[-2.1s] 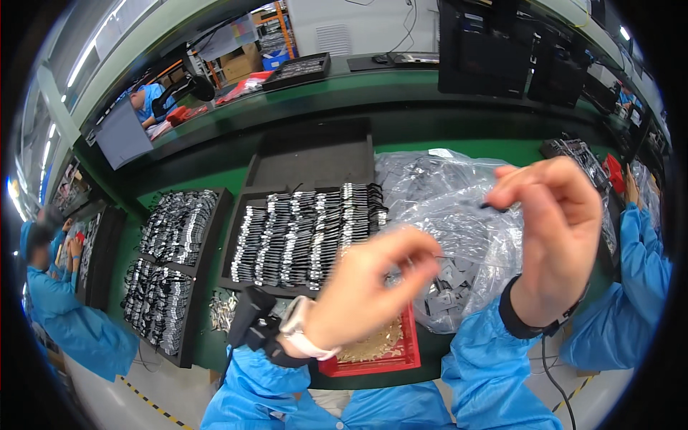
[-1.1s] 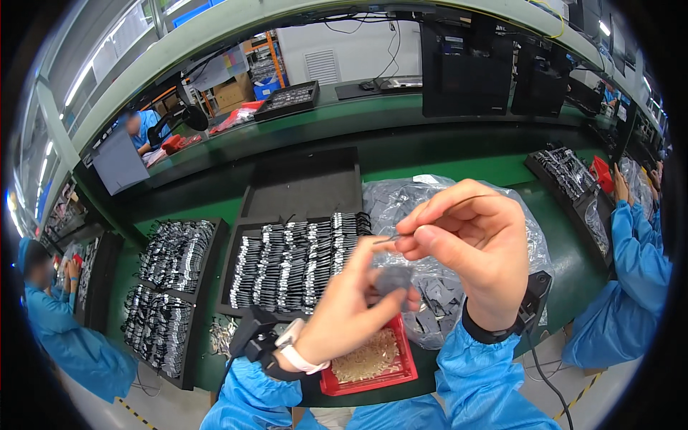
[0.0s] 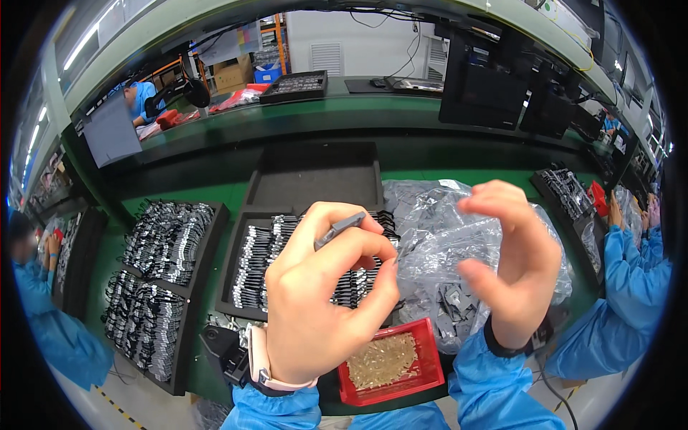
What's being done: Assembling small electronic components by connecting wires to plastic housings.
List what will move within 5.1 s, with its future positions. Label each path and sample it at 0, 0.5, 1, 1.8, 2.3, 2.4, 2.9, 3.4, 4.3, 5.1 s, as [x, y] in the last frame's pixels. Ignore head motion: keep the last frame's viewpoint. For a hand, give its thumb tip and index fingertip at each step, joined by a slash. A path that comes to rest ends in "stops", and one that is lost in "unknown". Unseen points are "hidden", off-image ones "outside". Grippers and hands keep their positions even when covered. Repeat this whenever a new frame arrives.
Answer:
black flex cable: [396, 261] [432, 287] [468, 260] [464, 263] [419, 292] [418, 295] [419, 291] [419, 288] [437, 259] [439, 238]
gray plastic housing: [340, 229] [353, 243] [396, 279] [380, 253] [388, 250] [390, 251] [397, 258] [397, 257] [405, 249] [444, 269]
left hand: [388, 265]/[383, 253] [395, 292]/[395, 276] [394, 319]/[393, 313] [406, 293]/[413, 219] [408, 253]/[394, 186] [411, 253]/[394, 186] [422, 261]/[395, 186] [420, 258]/[390, 186] [407, 255]/[389, 184] [426, 291]/[433, 263]
right hand: [456, 266]/[474, 200] [423, 290]/[430, 268] [459, 274]/[473, 263] [474, 255]/[490, 244] [419, 302]/[428, 278] [419, 300]/[424, 279] [413, 301]/[420, 280] [414, 296]/[420, 277] [414, 286]/[422, 253] [439, 246]/[438, 231]

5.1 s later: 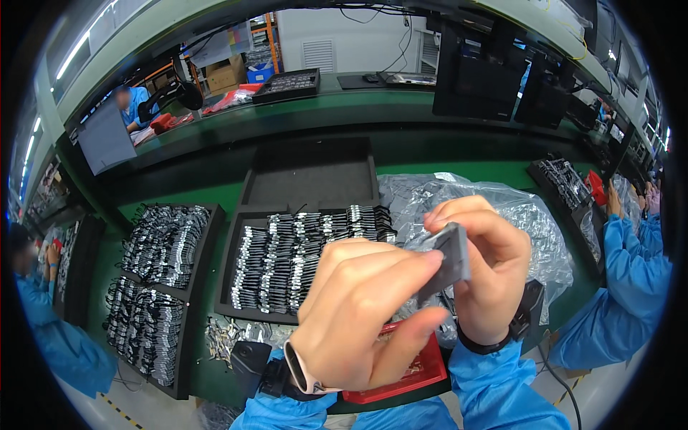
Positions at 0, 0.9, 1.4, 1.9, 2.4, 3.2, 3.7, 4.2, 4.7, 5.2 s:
black flex cable: [439, 232] [415, 261] [420, 266] [408, 275] [417, 233] [426, 234] [485, 206] [500, 207] [490, 211] [481, 212]
gray plastic housing: [444, 263] [425, 300] [421, 310] [409, 319] [447, 266] [442, 268] [511, 208] [530, 209] [520, 216] [508, 219]
left hand: [427, 287]/[433, 258] [375, 257]/[392, 243] [393, 259]/[401, 244] [379, 262]/[389, 248] [369, 265]/[385, 257] [387, 263]/[412, 249] [412, 333]/[414, 325] [406, 335]/[412, 332] [408, 332]/[407, 331] [411, 333]/[408, 324]
right hand: [438, 240]/[437, 225] [427, 277]/[430, 260] [428, 283]/[433, 270] [422, 296]/[422, 281] [440, 246]/[428, 232] [436, 245]/[430, 229] [522, 191]/[500, 176] [541, 198]/[515, 164] [536, 205]/[504, 172] [519, 205]/[495, 178]

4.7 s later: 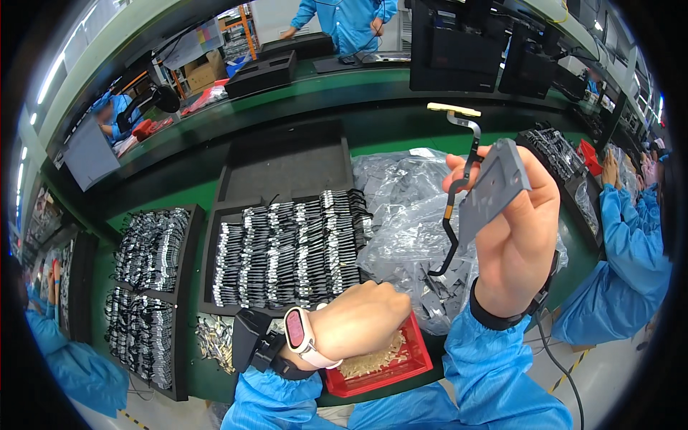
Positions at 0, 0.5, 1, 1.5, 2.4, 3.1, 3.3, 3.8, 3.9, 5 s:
black flex cable: [455, 188] [445, 189] [405, 263] [381, 269] [380, 222] [378, 239] [357, 254] [335, 248] [329, 245] [331, 242]
gray plastic housing: [492, 191] [478, 196] [383, 263] [334, 252] [355, 248] [352, 256] [337, 267] [319, 262] [318, 260] [316, 256]
left hand: [392, 320]/[391, 318] [394, 321]/[391, 311] [357, 266]/[390, 269] [320, 269]/[326, 252] [346, 268]/[326, 261] [352, 278]/[337, 260] [361, 291]/[345, 245] [348, 272]/[323, 249] [342, 271]/[319, 243] [336, 270]/[316, 233]
right hand: [509, 177]/[472, 142] [488, 179]/[461, 149] [402, 285]/[403, 284] [382, 279]/[367, 245] [382, 267]/[384, 241] [378, 274]/[384, 252] [371, 282]/[375, 267] [360, 285]/[363, 262] [359, 283]/[362, 258] [346, 288]/[358, 245]

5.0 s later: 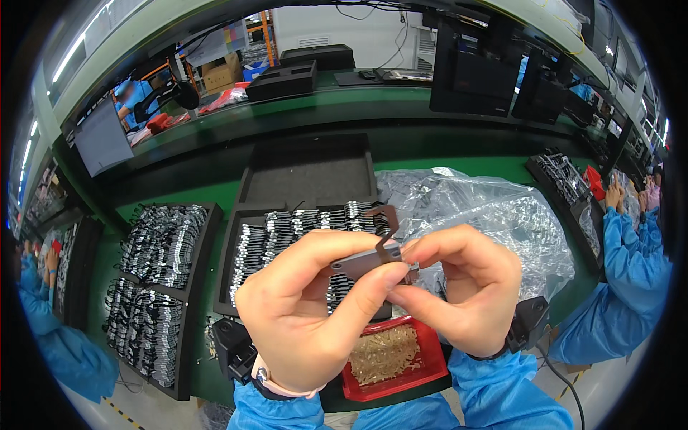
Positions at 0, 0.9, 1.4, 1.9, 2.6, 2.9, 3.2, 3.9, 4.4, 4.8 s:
black flex cable: [383, 250] [337, 276] [404, 270] [402, 266] [414, 263] [414, 262] [431, 279] [430, 323] [475, 255] [443, 277]
gray plastic housing: [368, 263] [367, 283] [409, 271] [428, 261] [436, 254] [437, 252] [437, 248] [433, 314] [487, 226] [447, 246]
left hand: [389, 276]/[376, 241] [410, 286]/[331, 253] [393, 289]/[396, 253] [401, 279]/[395, 254] [415, 277]/[409, 254] [418, 276]/[414, 248] [402, 262]/[398, 244] [379, 261]/[381, 257] [401, 326]/[400, 323] [387, 250]/[389, 227]
right hand: [389, 294]/[404, 254] [399, 301]/[431, 227] [421, 274]/[452, 224] [421, 272]/[426, 252] [421, 260]/[432, 242] [426, 255]/[432, 240] [435, 248]/[435, 237] [434, 314]/[426, 304] [503, 209]/[489, 207] [453, 245]/[452, 227]

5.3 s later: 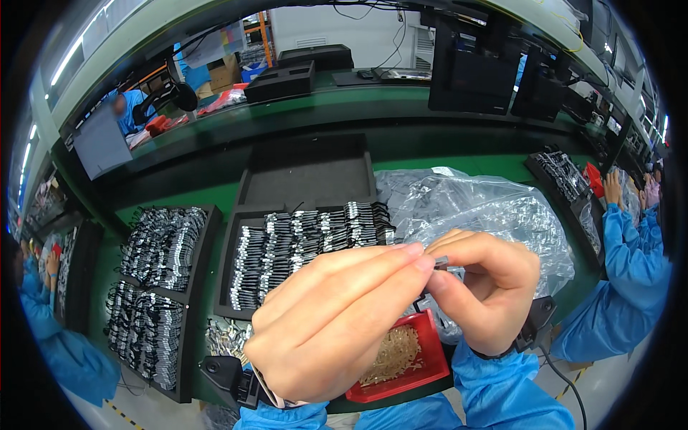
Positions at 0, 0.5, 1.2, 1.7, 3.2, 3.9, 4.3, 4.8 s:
black flex cable: hidden hidden hidden hidden [422, 287] [430, 269] [423, 274] [422, 287]
gray plastic housing: [439, 263] [439, 274] [437, 279] [465, 263] [431, 264] [432, 264] [425, 279] [424, 292]
left hand: [404, 274]/[412, 258] [410, 280]/[415, 267] [413, 281]/[417, 268] [420, 276]/[438, 259] [409, 279]/[400, 244] [430, 299]/[415, 284] [418, 309]/[411, 296] [419, 329]/[415, 319]
right hand: [421, 278]/[423, 258] [417, 285]/[426, 266] [418, 284]/[430, 270] [427, 274]/[444, 255] [442, 259]/[430, 246] [439, 249]/[410, 231] [430, 253]/[394, 257] [433, 273]/[421, 282]

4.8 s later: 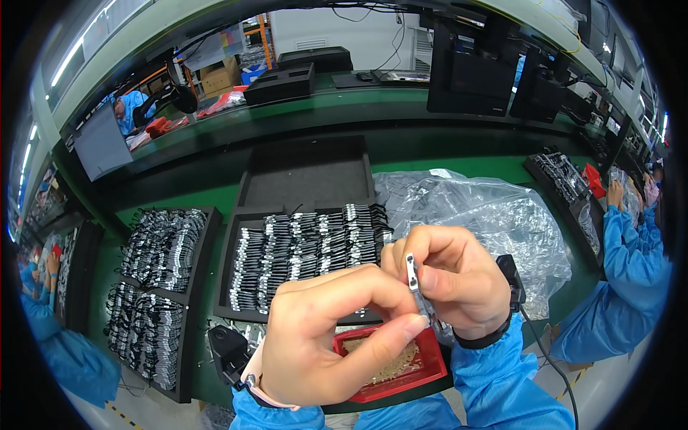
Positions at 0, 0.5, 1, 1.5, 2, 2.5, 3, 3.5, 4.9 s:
black flex cable: [415, 286] [426, 272] [420, 273] [435, 296] [264, 207] [250, 221] [247, 222] hidden hidden
gray plastic housing: [417, 290] [429, 281] [422, 280] [417, 274] [256, 208] [246, 223] [243, 224] hidden hidden
left hand: [412, 327]/[408, 317] [429, 305]/[423, 302] [417, 307]/[415, 303] [380, 296]/[384, 258] [231, 212]/[237, 203] [237, 223]/[238, 219] [227, 229]/[237, 211] [242, 355]/[240, 344] [252, 341]/[253, 334]
right hand: [425, 272]/[415, 281] [433, 258]/[411, 263] [420, 259]/[400, 275] [415, 243]/[398, 252] [484, 223]/[430, 166] [578, 248]/[538, 156] [569, 259]/[531, 163] [586, 256]/[558, 170] [601, 307]/[594, 213]

